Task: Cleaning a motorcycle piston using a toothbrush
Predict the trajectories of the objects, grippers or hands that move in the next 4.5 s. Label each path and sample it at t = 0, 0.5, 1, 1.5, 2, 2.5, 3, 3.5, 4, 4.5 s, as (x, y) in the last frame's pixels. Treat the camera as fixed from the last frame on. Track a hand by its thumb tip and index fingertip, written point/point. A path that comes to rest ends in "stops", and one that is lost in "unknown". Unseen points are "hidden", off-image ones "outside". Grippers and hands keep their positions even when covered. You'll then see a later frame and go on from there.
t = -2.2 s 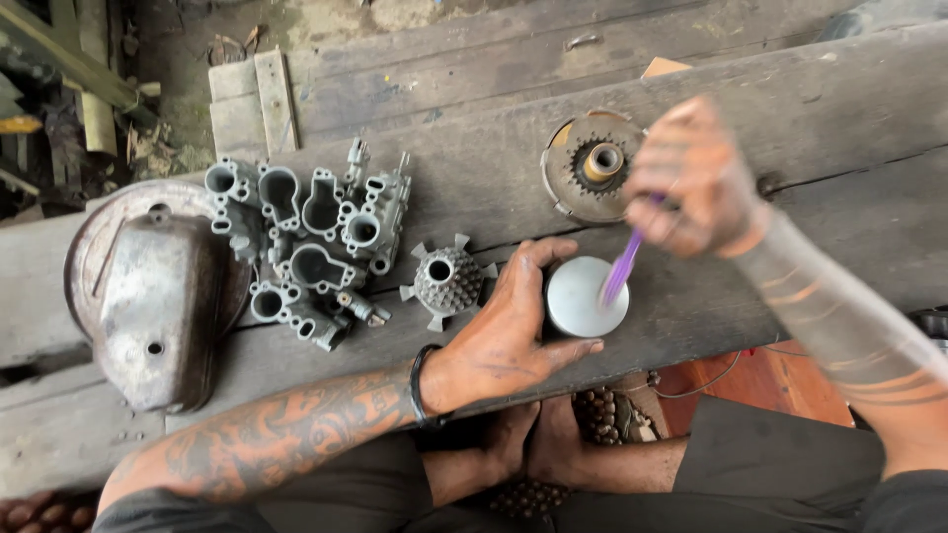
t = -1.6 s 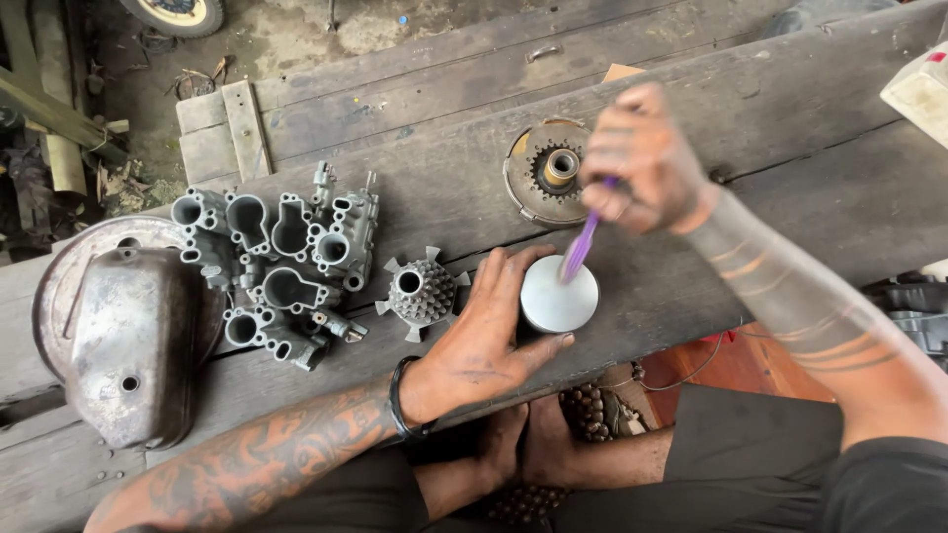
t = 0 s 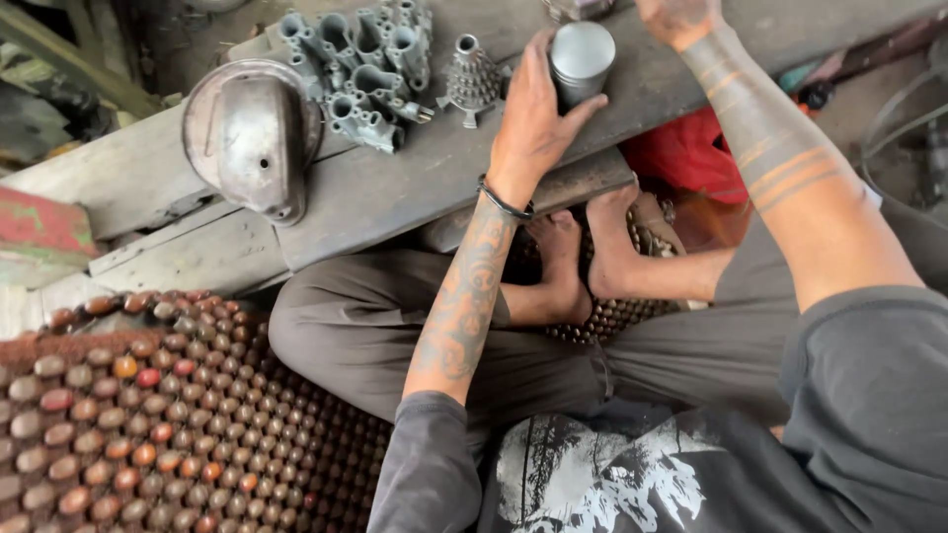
left hand: (604, 98)/(554, 29) (605, 98)/(551, 22) (601, 84)/(550, 10) (608, 63)/outside (617, 65)/outside (614, 59)/outside (609, 57)/outside (609, 65)/(563, 3) (610, 49)/outside (609, 54)/outside

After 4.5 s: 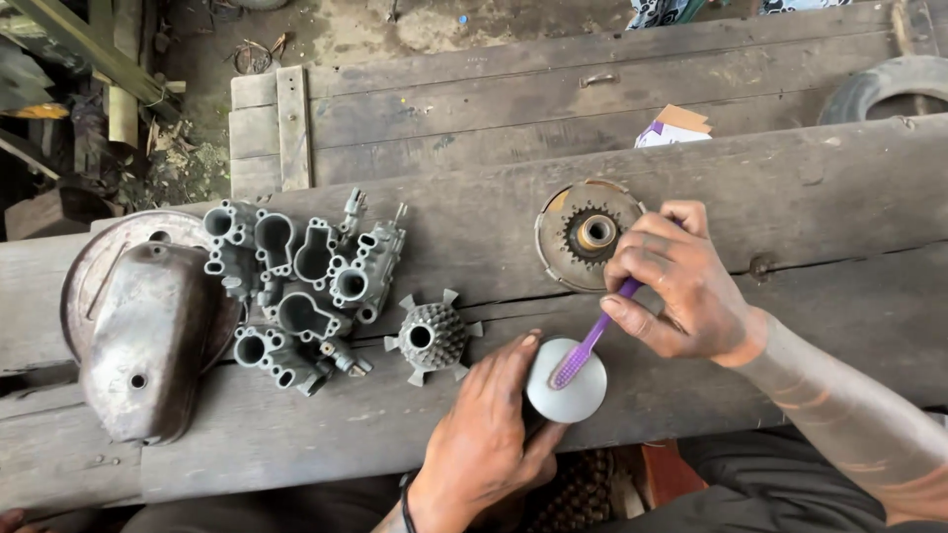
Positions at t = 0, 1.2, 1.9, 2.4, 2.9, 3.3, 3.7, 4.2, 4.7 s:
purple toothbrush: (606, 318) (592, 364) (610, 283) (593, 315) (589, 312) (593, 315) (600, 292) (618, 283) (600, 315)
left hand: (565, 418)/(535, 339) (541, 401)/(495, 332) (538, 394)/(500, 378) stops
right hand: (605, 307)/(615, 301) (590, 337)/(603, 323) (610, 264)/(624, 268) (594, 292)/(610, 292) (593, 290)/(606, 295) (594, 296)/(612, 295) (606, 277)/(615, 276) (616, 268)/(627, 273) (607, 291)/(616, 292)

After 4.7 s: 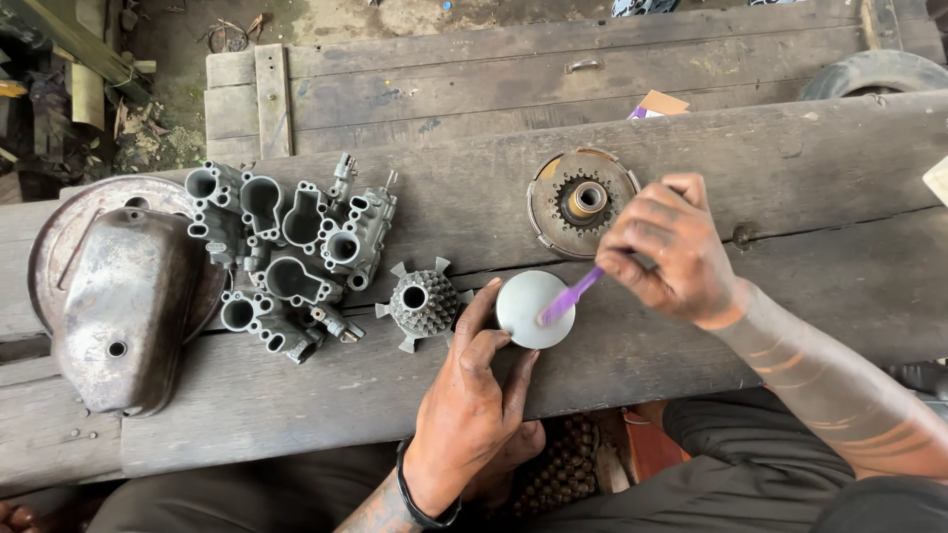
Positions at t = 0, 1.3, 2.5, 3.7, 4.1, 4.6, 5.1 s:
purple toothbrush: (591, 277) (603, 230) (606, 259) (601, 242) (606, 265) (599, 253) (600, 270)
right hand: (598, 251)/(605, 255) (605, 217)/(620, 225) (617, 231)/(609, 191) (604, 225)/(607, 220) (604, 247)/(602, 243) (608, 231)/(607, 230) (605, 252)/(602, 244)

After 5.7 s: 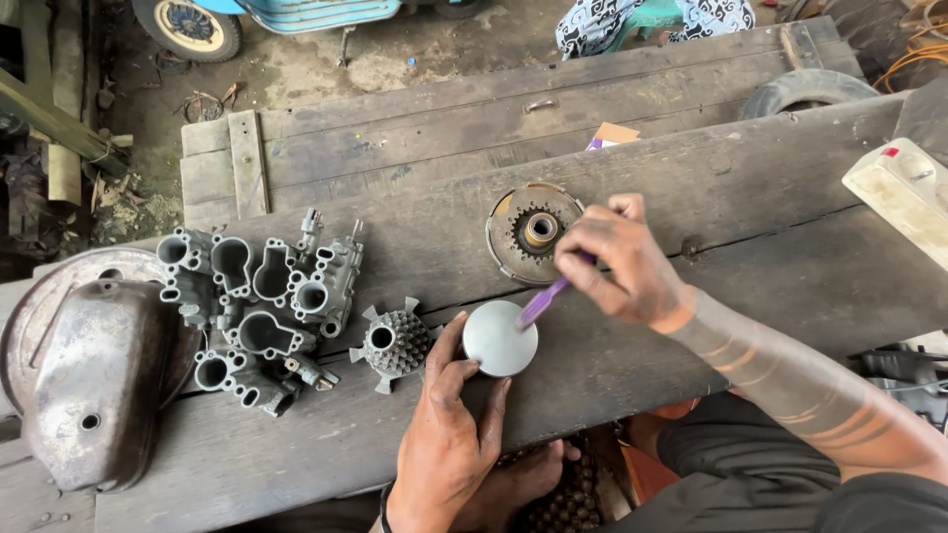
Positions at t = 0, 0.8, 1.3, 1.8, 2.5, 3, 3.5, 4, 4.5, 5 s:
purple toothbrush: (560, 284) (563, 285) (568, 297) (563, 314) (563, 321) (561, 303) (575, 280) (565, 313) (575, 268) (568, 306)
right hand: (562, 265)/(563, 275) (567, 264)/(570, 271) (572, 272)/(570, 277) (565, 283)/(563, 288) (565, 292)/(564, 292) (565, 276)/(565, 283) (576, 259)/(574, 268) (568, 278)/(563, 282) (579, 247)/(576, 250) (573, 276)/(569, 273)

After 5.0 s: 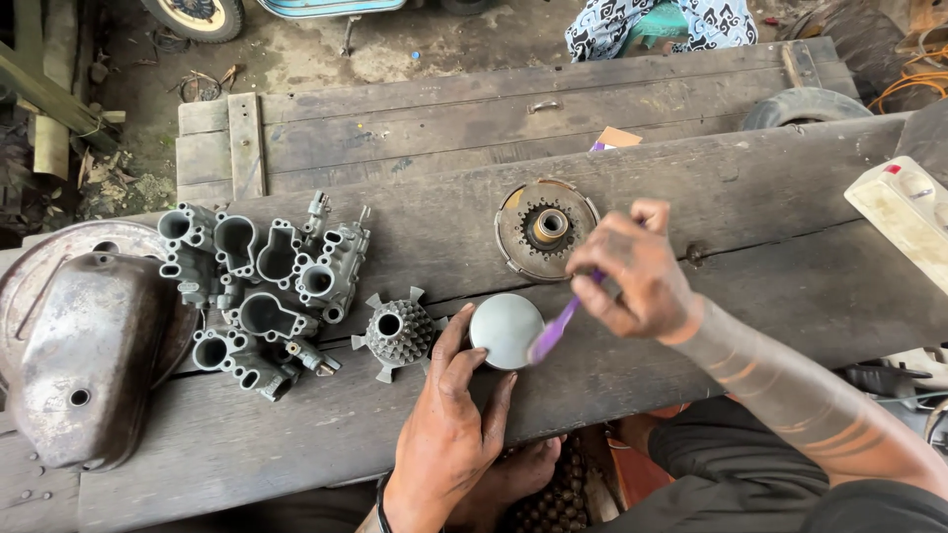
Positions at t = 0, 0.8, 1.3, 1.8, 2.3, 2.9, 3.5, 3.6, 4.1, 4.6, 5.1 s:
purple toothbrush: (572, 306) (572, 299) (584, 269) (572, 324) (568, 303) (570, 314) (578, 282) (570, 307) (568, 287) (578, 268) (574, 283)
right hand: (579, 277)/(574, 274) (579, 270)/(574, 275) (590, 250)/(585, 250) (576, 289)/(572, 287) (578, 265)/(574, 274) (580, 268)/(585, 286) (584, 250)/(589, 273) (576, 267)/(579, 287) (576, 256)/(576, 276) (582, 245)/(588, 265) (575, 260)/(584, 272)

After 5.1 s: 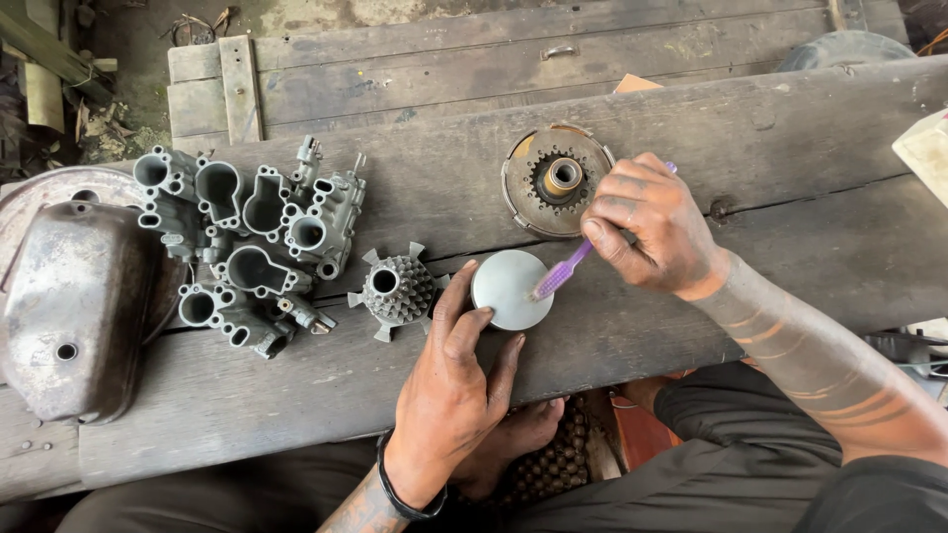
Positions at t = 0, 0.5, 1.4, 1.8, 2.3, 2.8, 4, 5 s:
purple toothbrush: (584, 249) (586, 249) (595, 229) (587, 245) (584, 262) (596, 233) (587, 252) (588, 263)
right hand: (585, 223)/(595, 236) (586, 226)/(597, 238) (597, 206)/(609, 228) (594, 216)/(606, 235) (595, 226)/(610, 245) (604, 207)/(624, 235) (594, 218)/(600, 242) (592, 223)/(600, 247)

